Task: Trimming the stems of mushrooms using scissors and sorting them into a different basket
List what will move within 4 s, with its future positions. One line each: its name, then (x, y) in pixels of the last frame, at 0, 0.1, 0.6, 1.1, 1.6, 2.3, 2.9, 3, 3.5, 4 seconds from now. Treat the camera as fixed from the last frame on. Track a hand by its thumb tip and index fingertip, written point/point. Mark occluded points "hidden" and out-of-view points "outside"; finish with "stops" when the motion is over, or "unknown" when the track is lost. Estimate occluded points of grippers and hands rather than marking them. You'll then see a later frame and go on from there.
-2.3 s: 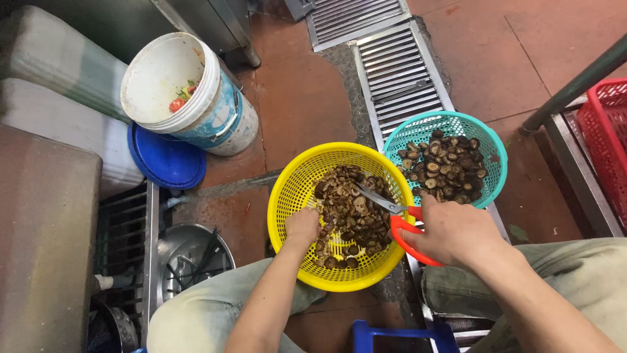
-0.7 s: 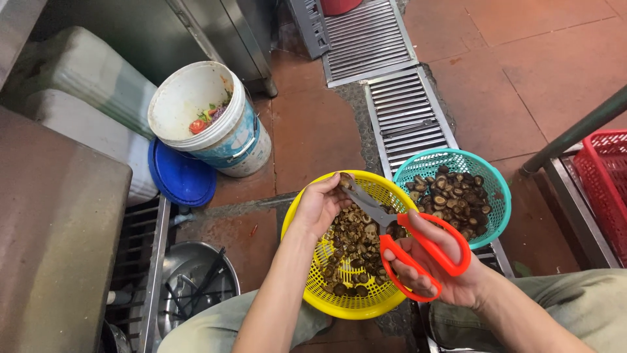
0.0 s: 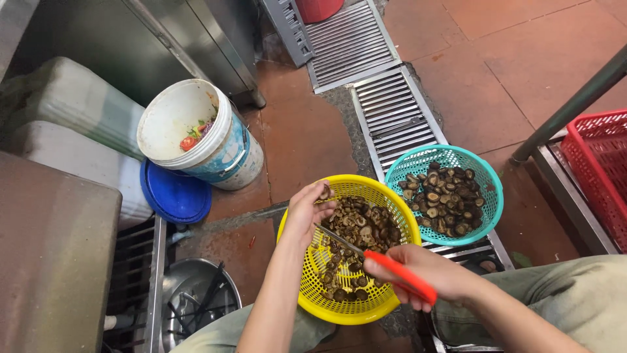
orange-handled scissors: (374, 260) (380, 261) (387, 260) (412, 253) (441, 172) (432, 198) (386, 221) (382, 221) (385, 220) (415, 260)
brown mushroom: (324, 192) (320, 192) (339, 192) hidden hidden hidden hidden hidden hidden hidden
brown mushroom: hidden hidden hidden hidden hidden (370, 232) (332, 194) (328, 196) (326, 199) hidden
left hand: (323, 185)/(329, 183) (324, 195)/(325, 183) (338, 183)/(343, 185) (356, 173)/(356, 168) (367, 231)/(366, 224) (370, 228)/(363, 229) (323, 195)/(322, 194) (319, 195)/(320, 193) (317, 199)/(318, 198) (404, 173)/(395, 169)
right hand: (362, 265)/(395, 286) (365, 270)/(403, 276) (385, 279)/(408, 263) (415, 273)/(433, 258) (436, 179)/(480, 194) (428, 214)/(466, 207) (389, 248)/(417, 226) (385, 250)/(413, 229) (391, 244)/(411, 223) (420, 275)/(431, 252)

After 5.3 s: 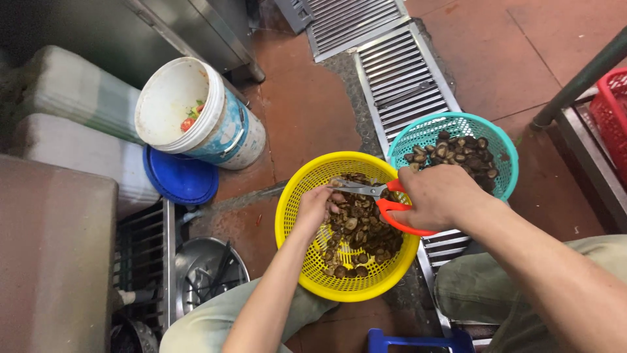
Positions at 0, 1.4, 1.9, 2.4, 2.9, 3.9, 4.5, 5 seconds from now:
orange-handled scissors: (383, 196) (366, 202) (380, 197) (425, 145) (420, 160) (363, 205) (357, 206) (382, 209)
brown mushroom: (335, 183) (321, 180) (322, 182) hidden hidden hidden hidden hidden
left hand: (331, 189)/(336, 188) (316, 184)/(326, 185) (318, 187)/(328, 189) (372, 170)/(376, 171) (359, 195)/(359, 195) (307, 186)/(317, 187) (308, 184)/(320, 186) (306, 189)/(310, 185)
right hand: (389, 214)/(415, 189) (365, 215)/(385, 205) (379, 214)/(404, 199) (407, 159)/(460, 159) (422, 182)/(450, 166) (356, 236)/(394, 208) (352, 225)/(380, 211) (376, 222)/(406, 211)

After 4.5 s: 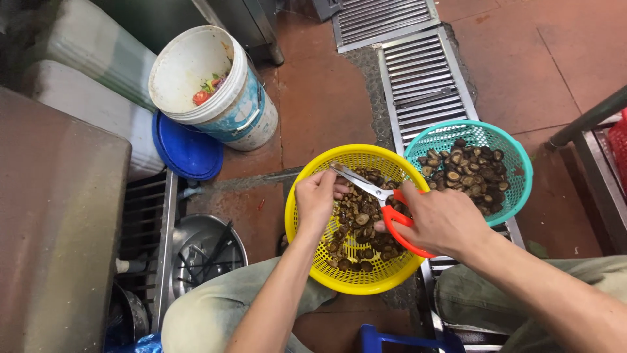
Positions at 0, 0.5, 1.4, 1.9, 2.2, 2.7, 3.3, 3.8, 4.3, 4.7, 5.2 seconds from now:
orange-handled scissors: (389, 201) (412, 207) (544, 110) (521, 121) (438, 191) (503, 130) (491, 144) (471, 161) (406, 191) (388, 204) (388, 199)
brown mushroom: hidden hidden hidden hidden hidden hidden hidden hidden (334, 189) (327, 170) (338, 165)
left hand: (334, 173)/(345, 177) (331, 178)/(334, 174) (401, 220)/(393, 191) (370, 218)/(373, 206) (359, 190)/(355, 159) (415, 162)/(424, 132) (388, 216)/(393, 203) (389, 231)/(385, 214) (332, 185)/(329, 183) (322, 170)/(319, 158) (334, 171)/(332, 160)
right hand: (383, 219)/(412, 208) (406, 219)/(435, 212) (517, 115)/(569, 150) (497, 133)/(549, 155) (427, 209)/(461, 187) (477, 144)/(536, 162) (489, 161)/(517, 154) (470, 179)/(500, 169) (408, 212)/(437, 192) (392, 228)/(421, 210) (386, 222)/(413, 208)

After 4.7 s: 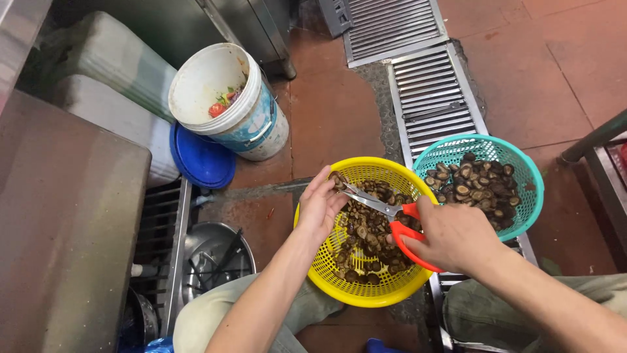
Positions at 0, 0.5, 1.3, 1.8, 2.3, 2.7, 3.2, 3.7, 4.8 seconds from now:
orange-handled scissors: (397, 216) (397, 211) (391, 219) (414, 257) (437, 218) (432, 222) (409, 210) (410, 204) (423, 261)
brown mushroom: (337, 181) (348, 177) (343, 185) (374, 168) hidden hidden hidden hidden hidden
brown mushroom: hidden hidden hidden hidden hidden hidden (358, 183) (353, 171) hidden
left hand: (332, 181)/(330, 170) (344, 183)/(342, 172) (339, 188)/(338, 182) (374, 177)/(358, 163) (364, 231)/(367, 220) (362, 251)/(361, 245) (357, 184)/(360, 183) (351, 168)/(354, 172) (381, 209)/(380, 198)
right hand: (400, 240)/(430, 223) (395, 234)/(421, 221) (389, 235)/(415, 230) (418, 272)/(438, 248) (438, 234)/(466, 218) (430, 240)/(459, 225) (409, 231)/(440, 217) (407, 224)/(436, 214) (428, 272)/(450, 266)

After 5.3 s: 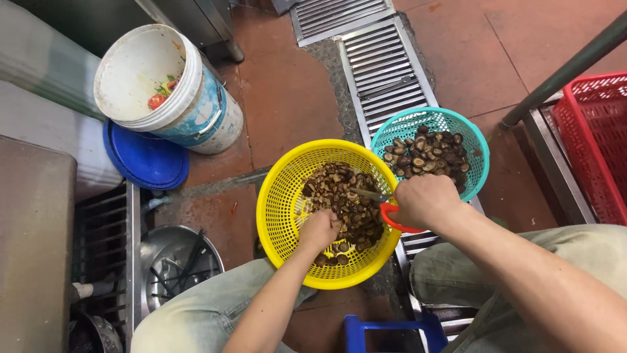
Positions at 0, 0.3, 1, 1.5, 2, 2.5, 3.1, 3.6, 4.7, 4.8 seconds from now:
orange-handled scissors: (387, 203) (382, 198) (364, 176) (363, 182) (369, 182) (383, 211) (392, 218) (366, 201) (361, 189) (360, 190)
brown mushroom: hidden hidden (315, 146) (311, 147) (300, 146) hidden hidden hidden hidden hidden
left hand: (340, 225)/(335, 221) (337, 225)/(336, 230) (312, 152)/(316, 151) (310, 151)/(314, 149) (299, 150)/(302, 150) (370, 131)/(361, 126) (328, 235)/(322, 241) (304, 171)/(305, 171) (305, 163)/(307, 166) (304, 164)/(307, 166)
right hand: (389, 220)/(412, 200) (385, 217)/(408, 196) (353, 201)/(391, 185) (345, 199)/(381, 195) (366, 199)/(393, 188) (388, 230)/(407, 215) (396, 229)/(412, 211) (373, 222)/(394, 201) (368, 210)/(387, 191) (365, 204)/(383, 191)

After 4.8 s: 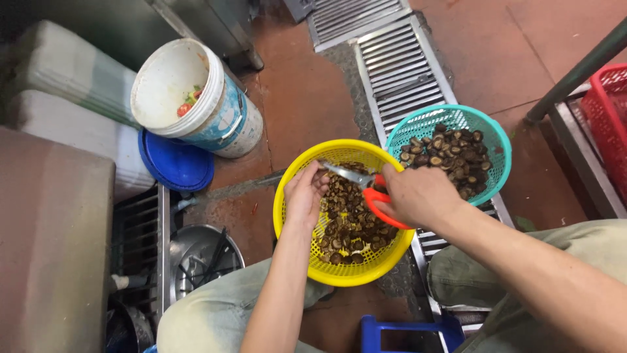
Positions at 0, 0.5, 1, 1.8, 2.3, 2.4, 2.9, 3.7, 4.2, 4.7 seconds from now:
orange-handled scissors: (370, 186) (410, 207) (417, 189) (417, 187) (423, 183) (420, 184) (385, 189) (389, 176) (435, 142) (438, 144)
brown mushroom: (321, 165) (359, 141) hidden hidden hidden hidden hidden hidden hidden hidden
left hand: (317, 163)/(321, 165) (353, 151)/(344, 140) (378, 239)/(373, 221) (405, 218)/(389, 207) (380, 212)/(380, 208) (367, 208)/(366, 200) (321, 178)/(325, 168) (318, 178)/(319, 171) (414, 149)/(418, 152) (364, 208)/(367, 197)
right hand: (374, 200)/(393, 187) (414, 223)/(434, 209) (422, 206)/(441, 182) (423, 204)/(442, 181) (427, 200)/(446, 176) (424, 203)/(443, 179) (392, 209)/(413, 181) (390, 196)/(420, 177) (433, 159)/(470, 146) (438, 165)/(468, 149)

